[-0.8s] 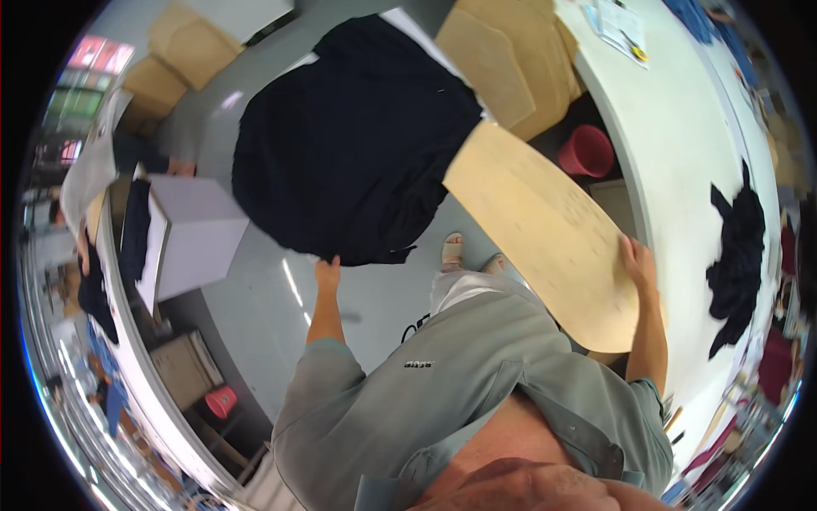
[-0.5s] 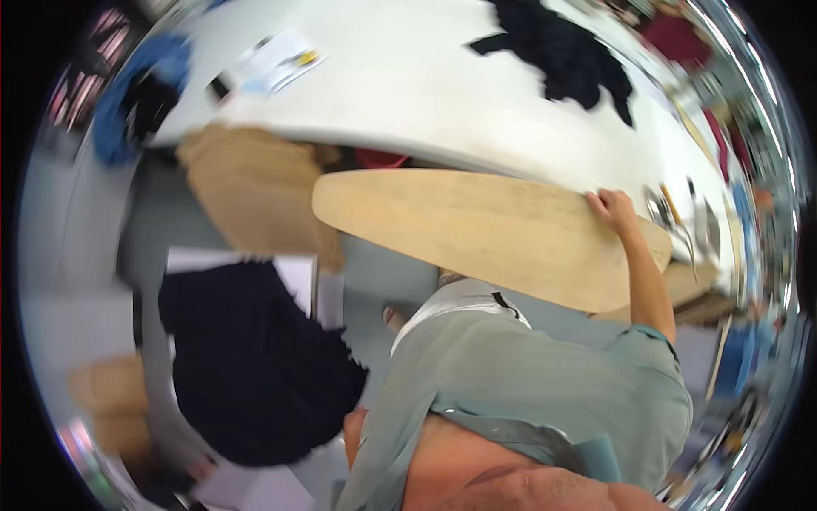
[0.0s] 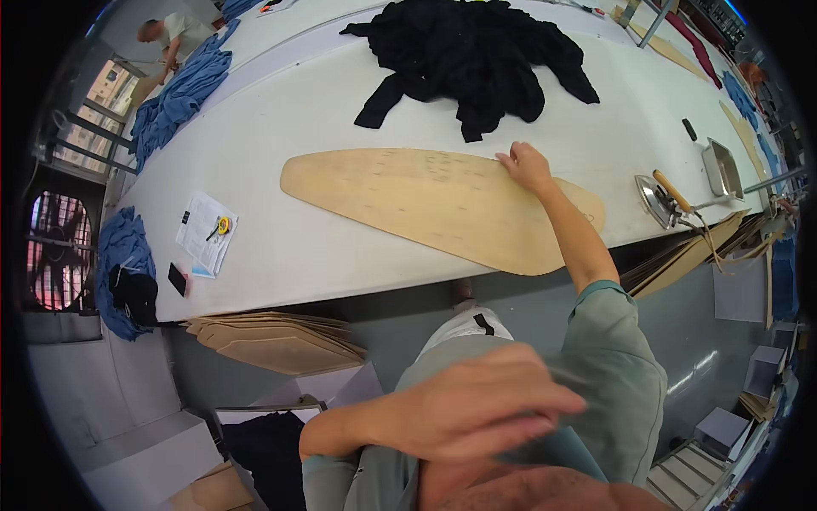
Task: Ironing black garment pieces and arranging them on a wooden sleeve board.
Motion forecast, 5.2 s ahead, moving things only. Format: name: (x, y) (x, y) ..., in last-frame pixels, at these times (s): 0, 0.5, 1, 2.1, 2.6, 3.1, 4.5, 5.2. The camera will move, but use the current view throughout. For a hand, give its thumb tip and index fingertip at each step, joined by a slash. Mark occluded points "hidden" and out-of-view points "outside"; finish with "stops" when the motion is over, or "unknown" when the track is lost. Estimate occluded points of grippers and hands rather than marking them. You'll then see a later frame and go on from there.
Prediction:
wooden sleeve board: (447, 204) (448, 199) (448, 199) (448, 199) (448, 199) (448, 199) (559, 287) (548, 374)
black long-sleeved garment: hidden (499, 40) (356, 189) (322, 222) (314, 238) (320, 137) (405, 208) (405, 200)
left hand: (536, 420)/(568, 405) (452, 220)/(481, 220) (312, 229)/(334, 217) (195, 242)/(207, 236) (120, 303)/(136, 289) (125, 245)/(145, 213) (500, 311)/(506, 302) (464, 237)/(462, 231)
right hand: (501, 155)/(515, 157) (508, 19)/(500, 12) (381, 291)/(382, 293) (421, 177)/(416, 170) (477, 91)/(475, 96) (539, 19)/(538, 22) (616, 309)/(621, 307) (571, 488)/(566, 503)

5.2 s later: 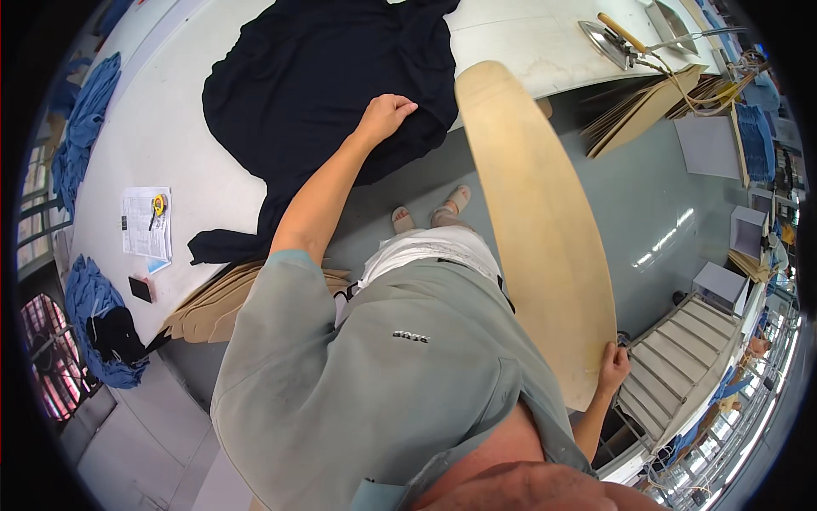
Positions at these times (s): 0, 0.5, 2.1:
wooden sleeve board: (545, 230) (510, 197) (359, 15)
black long-sleeved garment: (332, 89) (340, 74) outside
left hand: (409, 109)/(404, 104) (467, 99)/(458, 94) (287, 25)/(282, 27)
right hand: (611, 345)/(611, 363) (588, 297)/(586, 313) outside

